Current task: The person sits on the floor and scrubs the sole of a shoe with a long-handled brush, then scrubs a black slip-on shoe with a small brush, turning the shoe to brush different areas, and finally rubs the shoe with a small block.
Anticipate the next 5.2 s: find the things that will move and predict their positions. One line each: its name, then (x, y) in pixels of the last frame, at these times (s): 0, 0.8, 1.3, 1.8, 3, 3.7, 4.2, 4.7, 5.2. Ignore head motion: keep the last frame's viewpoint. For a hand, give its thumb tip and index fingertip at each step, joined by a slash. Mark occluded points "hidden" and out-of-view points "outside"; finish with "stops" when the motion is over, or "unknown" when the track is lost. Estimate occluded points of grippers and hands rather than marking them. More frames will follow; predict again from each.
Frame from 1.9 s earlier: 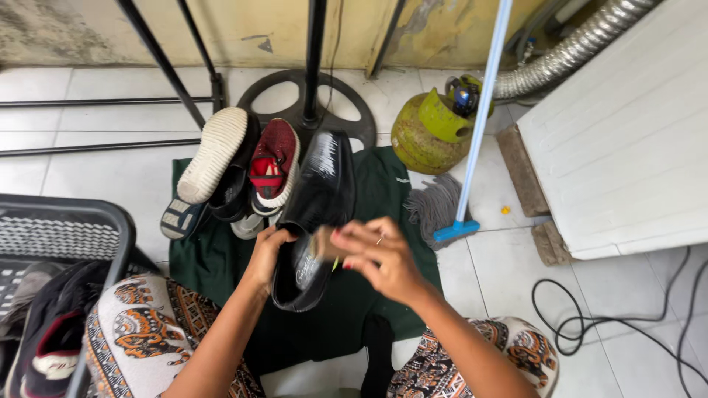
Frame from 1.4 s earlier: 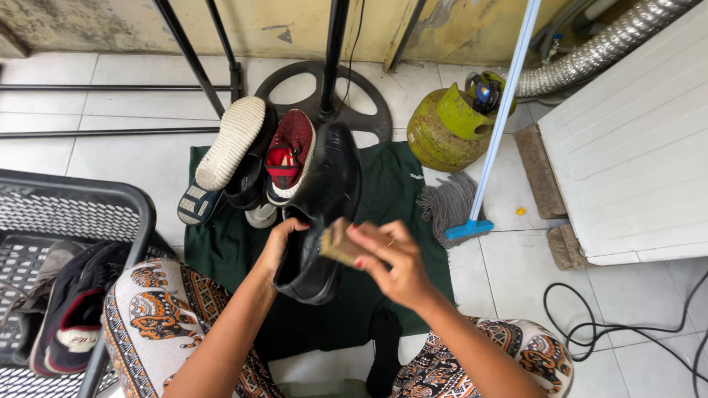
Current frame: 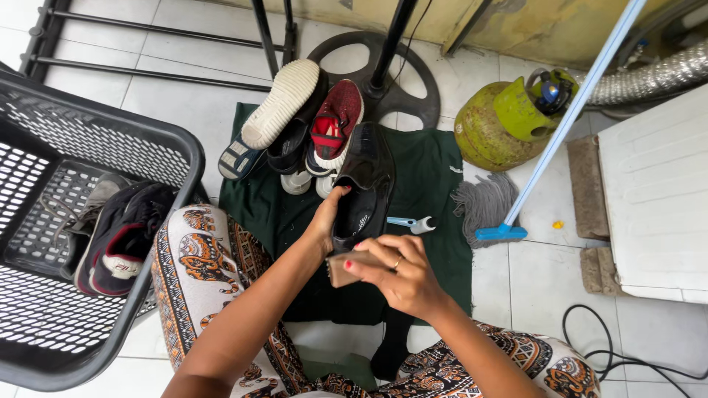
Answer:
black leather slip-on shoe: (363, 190) (379, 194) (389, 218) (392, 235) (377, 220) (378, 215) (384, 219) (379, 226) (376, 234)
small wooden shoe brush: (354, 268) (429, 197) (461, 184) (472, 179) (406, 204) (447, 179) (443, 176) (415, 197) (384, 211)
left hand: (348, 186)/(363, 196) (355, 194)/(366, 203) (369, 218)/(378, 213) (377, 246)/(379, 202) (372, 236)/(364, 193) (379, 237)/(363, 191) (380, 245)/(368, 197) (375, 245)/(364, 202) (375, 248)/(362, 215)
right hand: (370, 273)/(355, 262) (425, 217)/(431, 194) (458, 201)/(469, 177) (466, 198)/(475, 176) (419, 228)/(419, 204) (447, 197)/(451, 170) (451, 201)/(442, 184) (424, 219)/(418, 187) (399, 232)/(393, 203)

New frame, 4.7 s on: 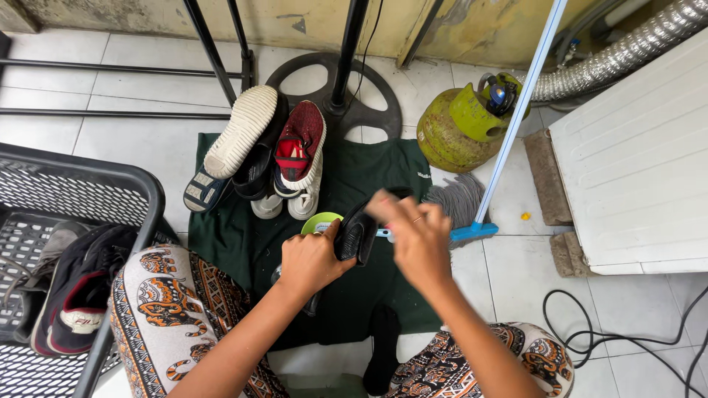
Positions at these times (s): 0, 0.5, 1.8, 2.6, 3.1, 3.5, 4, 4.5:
black leather slip-on shoe: (354, 240) (352, 249) (362, 244) (421, 199) (380, 204) (367, 210) stops
small wooden shoe brush: (384, 208) (355, 226) (443, 197) (545, 204) (464, 181) (434, 176) (447, 181) (477, 177)
left hand: (352, 259)/(336, 219) (353, 263)/(336, 231) (352, 268)/(346, 220) (330, 206)/(332, 194) (330, 216)/(324, 201) (341, 236)/(319, 204) (338, 238)/(315, 208) (326, 233)/(310, 207)
right hand: (395, 228)/(385, 198) (373, 244)/(363, 216) (416, 212)/(443, 179) (492, 202)/(550, 186) (444, 189)/(489, 165) (425, 187)/(440, 168) (434, 192)/(447, 171) (464, 181)/(482, 160)

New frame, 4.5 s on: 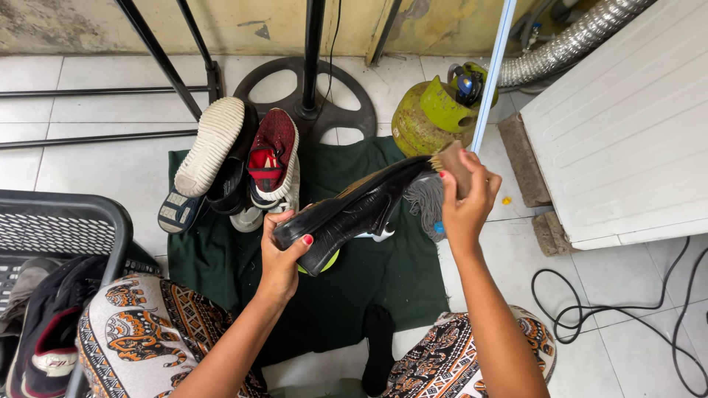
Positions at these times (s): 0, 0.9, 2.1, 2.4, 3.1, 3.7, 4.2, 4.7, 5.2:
black leather slip-on shoe: (352, 212) (361, 181) (332, 219) (351, 231) (340, 241) (335, 223) (323, 220) (307, 219) (297, 212)
small wooden shoe brush: (452, 167) (378, 229) (357, 210) (410, 174) (370, 191) (408, 171) (366, 198) (343, 218) (339, 230)
left hand: (310, 239)/(291, 214) (292, 224)/(314, 218) (309, 226)/(327, 231) (320, 238)/(333, 239) (317, 246)/(331, 243) (301, 225)/(347, 240) (302, 220)/(342, 227) (284, 217)/(319, 222) (284, 212)/(283, 206)
right hand: (441, 173)/(456, 150) (381, 242)/(392, 222) (366, 226)/(366, 209) (416, 185)/(424, 163) (382, 212)/(378, 191) (404, 187)/(409, 166) (373, 214)/(375, 197) (351, 235)/(348, 218) (352, 246)/(343, 226)

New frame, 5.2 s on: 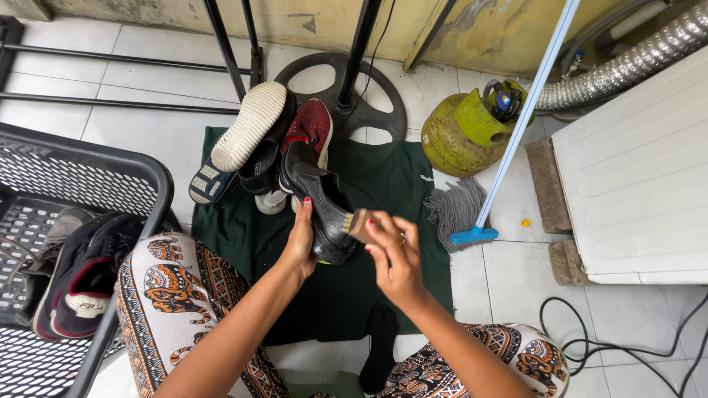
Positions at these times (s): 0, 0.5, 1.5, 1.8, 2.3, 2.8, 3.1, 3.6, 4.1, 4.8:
black leather slip-on shoe: (319, 203) (344, 189) (359, 208) (332, 188) (356, 203) (373, 213) (374, 241) (382, 237) (380, 235) (361, 228)
small wooden shoe brush: (362, 227) (352, 260) (381, 211) (340, 280) (348, 267) (360, 241) (398, 205) (428, 201) (450, 197) (398, 218)
left hand: (307, 201)/(305, 195) (327, 203)/(324, 180) (342, 213)/(347, 193) (312, 196)/(318, 180) (337, 217)/(343, 196) (339, 225)/(352, 209) (351, 231)/(366, 219) (367, 255)/(368, 227) (348, 239)/(362, 243) (331, 228)/(347, 240)
right hand: (371, 244)/(367, 223) (366, 266)/(346, 258) (388, 234)/(379, 212) (363, 290)/(339, 284) (374, 275)/(351, 263) (373, 261)/(363, 240) (402, 230)/(398, 204) (437, 214)/(448, 189) (454, 205)/(468, 181) (394, 239)/(405, 205)

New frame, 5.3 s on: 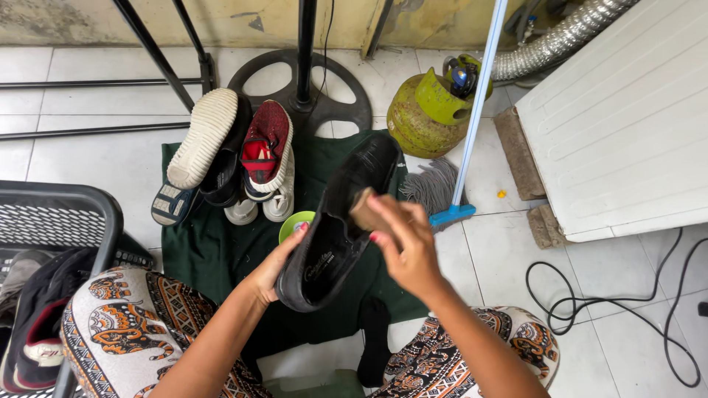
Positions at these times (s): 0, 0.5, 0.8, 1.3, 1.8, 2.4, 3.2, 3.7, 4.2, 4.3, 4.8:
black leather slip-on shoe: (337, 221) (339, 237) (358, 242) (352, 238) (346, 229) (338, 225) (329, 214) (322, 220) (318, 220) (319, 214) (343, 223)
small wooden shoe brush: (372, 213) (363, 215) (421, 173) (416, 174) (422, 184) (357, 235) (394, 189) (361, 201) (348, 205) (345, 205) (402, 185)
left hand: (303, 227)/(326, 235) (310, 235)/(329, 244) (322, 241)/(339, 250) (316, 233)/(345, 249) (303, 218)/(352, 237) (306, 219)/(351, 239) (293, 209)/(346, 222) (298, 219)/(337, 226) (298, 215)/(338, 220) (293, 210)/(335, 218) (306, 218)/(354, 231)
right hand: (380, 232)/(377, 201) (372, 231)/(368, 200) (419, 188)/(416, 160) (415, 189)/(412, 163) (426, 194)/(419, 178) (380, 238)/(363, 221) (396, 202)/(394, 184) (368, 214)/(364, 189) (355, 217)/(354, 198) (359, 221)/(358, 200) (405, 193)/(411, 174)

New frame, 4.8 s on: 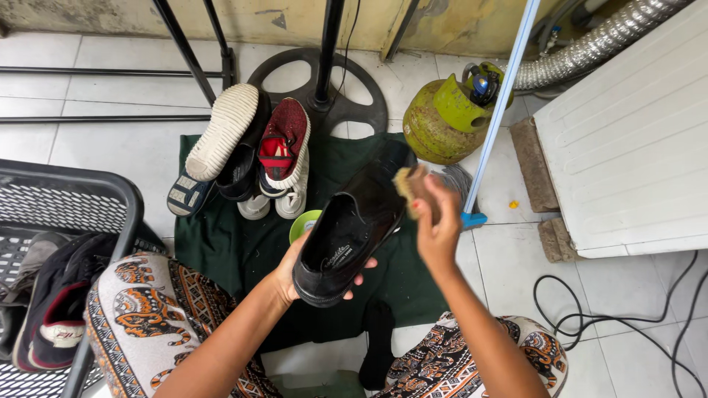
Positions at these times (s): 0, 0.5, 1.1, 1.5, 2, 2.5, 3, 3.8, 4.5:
black leather slip-on shoe: (354, 224) (362, 224) (362, 241) (366, 241) (366, 247) (362, 246) (361, 249) (349, 250) (359, 261)
small wooden shoe brush: (416, 190) (443, 181) (405, 210) (441, 182) (441, 181) (426, 189) (416, 188) (373, 227) (407, 204)
left hand: (318, 218)/(365, 234) (323, 223)/(364, 248) (339, 237)/(356, 241) (340, 240)/(352, 242) (346, 248)/(356, 245) (346, 243)/(354, 238) (350, 249)/(355, 239) (332, 243)/(340, 236) (342, 246)/(351, 236)
right hand: (418, 199)/(426, 180) (443, 189)/(457, 169) (412, 221)/(412, 202) (438, 194)/(445, 172) (440, 197)/(443, 177) (430, 200)/(434, 180) (419, 202)/(424, 181) (387, 242)/(378, 221) (413, 214)/(398, 201)

